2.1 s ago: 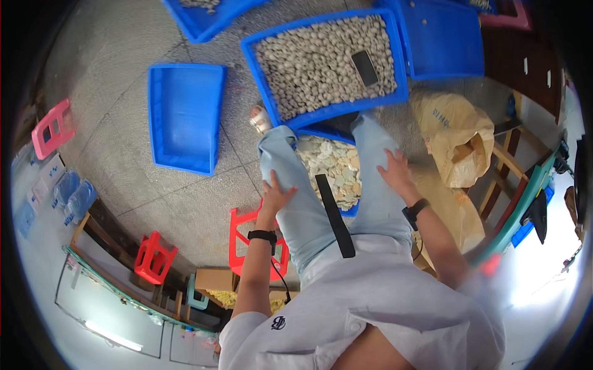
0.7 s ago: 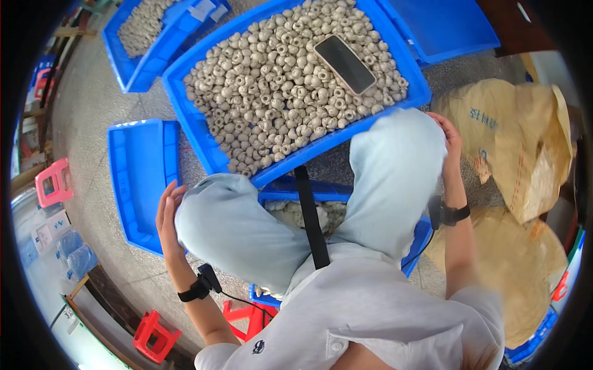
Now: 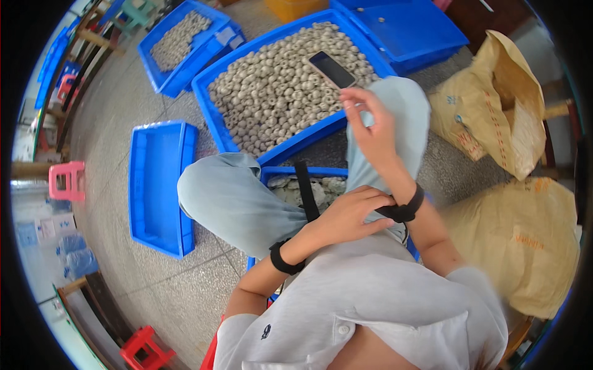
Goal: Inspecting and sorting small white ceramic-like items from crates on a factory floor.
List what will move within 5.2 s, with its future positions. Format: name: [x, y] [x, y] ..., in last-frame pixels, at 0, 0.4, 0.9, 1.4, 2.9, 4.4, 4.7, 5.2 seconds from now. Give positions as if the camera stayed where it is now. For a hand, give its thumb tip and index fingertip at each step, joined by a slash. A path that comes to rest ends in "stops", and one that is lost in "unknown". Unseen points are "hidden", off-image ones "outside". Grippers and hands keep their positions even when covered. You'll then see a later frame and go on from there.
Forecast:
small off-white ceramic-like piece: hidden hidden hidden hidden hidden [296, 119] [304, 130] [302, 129]
small metal razor blade: hidden hidden hidden hidden hidden [329, 118] [315, 130] [314, 130]
left hand: [389, 222]/[392, 202] [341, 180]/[339, 164] [296, 168]/[296, 151] [364, 198]/[361, 186] [289, 127]/[287, 123] [302, 121]/[301, 110] [316, 136]/[310, 119] [311, 133]/[306, 119]
right hand: [347, 105]/[342, 94] [330, 135]/[329, 118] [327, 138]/[328, 122] [298, 129]/[299, 119] [397, 78]/[394, 74] [336, 110]/[330, 100] [326, 122]/[322, 114] [320, 123]/[318, 125]

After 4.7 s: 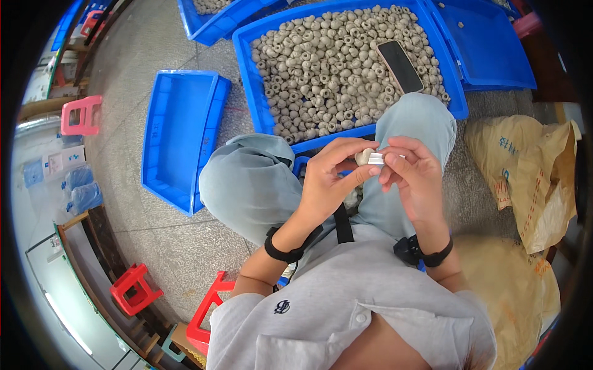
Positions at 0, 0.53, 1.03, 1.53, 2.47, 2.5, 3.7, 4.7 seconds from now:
small metal razor blade: [376, 159] [375, 159] [376, 162] [375, 165] [376, 168] stops
right hand: [393, 158]/[389, 142] [386, 157]/[381, 153] [389, 160]/[383, 165] [387, 163]/[382, 168] stops

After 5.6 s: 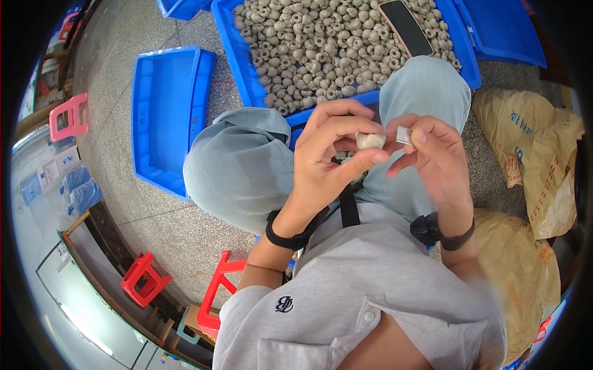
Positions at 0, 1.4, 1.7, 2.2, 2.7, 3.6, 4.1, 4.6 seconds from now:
small off-white ceramic-like piece: [371, 141] [376, 130] [375, 127] [378, 134] [380, 143] [381, 146] [382, 144] [374, 139]
small metal razor blade: [404, 136] [411, 134] [412, 140] [397, 155] [396, 154] [397, 154] [397, 153] [401, 139]
left hand: [385, 154]/[376, 126] [369, 135]/[363, 116] [381, 144]/[380, 116] [376, 146]/[378, 118] [385, 159]/[382, 132] [387, 160]/[387, 134] [386, 157]/[388, 133] [383, 149]/[379, 127]
right hand: [418, 133]/[405, 139] [423, 123]/[414, 149] [422, 130]/[410, 149] [409, 152]/[405, 160] [409, 152]/[404, 160] [412, 151]/[406, 161] [411, 149]/[407, 162] [417, 136]/[408, 145]

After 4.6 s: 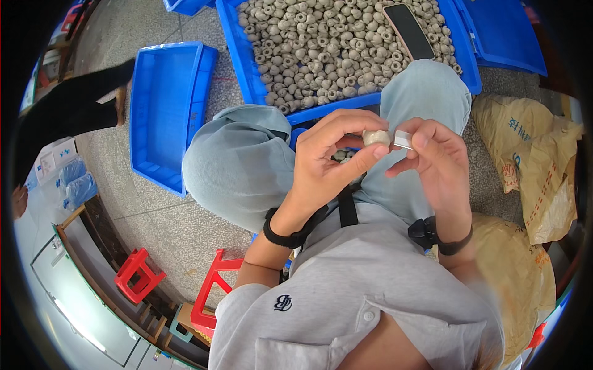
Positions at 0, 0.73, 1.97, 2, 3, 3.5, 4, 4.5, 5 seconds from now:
small metal razor blade: [403, 140] [400, 139] [400, 150] [398, 151] [390, 157] [385, 156] [390, 141] [403, 137] hidden
left hand: [385, 150]/[382, 127] [385, 148]/[386, 122] [375, 150]/[380, 125] [375, 153]/[382, 126] [380, 162]/[383, 133] [377, 158]/[382, 130] [378, 154]/[380, 125] [378, 154]/[375, 127] [371, 147]/[364, 126]
right hand: [419, 138]/[409, 146] [414, 138]/[410, 150] [414, 143]/[407, 154] [412, 145]/[405, 155] [402, 150]/[397, 163] [400, 148]/[391, 158] [405, 140]/[393, 147] [421, 131]/[410, 141] [480, 137]/[469, 154]

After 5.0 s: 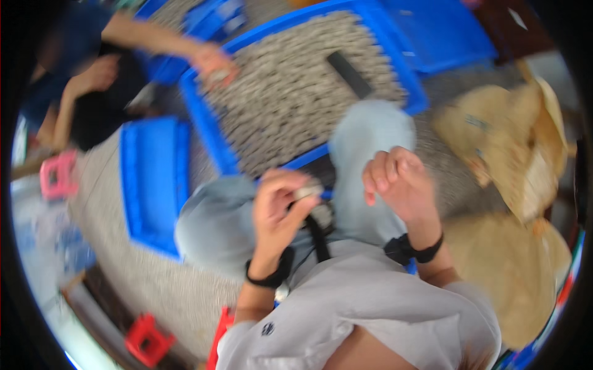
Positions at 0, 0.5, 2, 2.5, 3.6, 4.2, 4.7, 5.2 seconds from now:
small off-white ceramic-like piece: hidden hidden hidden hidden [309, 196] [271, 164] [274, 168] [291, 185]
small metal razor blade: hidden hidden hidden hidden [333, 208] [324, 180] [307, 177] [310, 185]
left hand: [313, 198]/[301, 184] [314, 200]/[307, 181] [208, 80]/[205, 82] [285, 133]/[277, 126] [313, 212]/[311, 180] [252, 169]/[264, 155] [272, 178]/[270, 158] [302, 196]/[291, 173]
right hand: [403, 160]/[396, 178] [504, 156]/[497, 157] [396, 156]/[393, 168] [398, 156]/[394, 173] [342, 199]/[344, 212] [333, 172]/[335, 191] [317, 170]/[318, 185] [320, 176]/[320, 189]

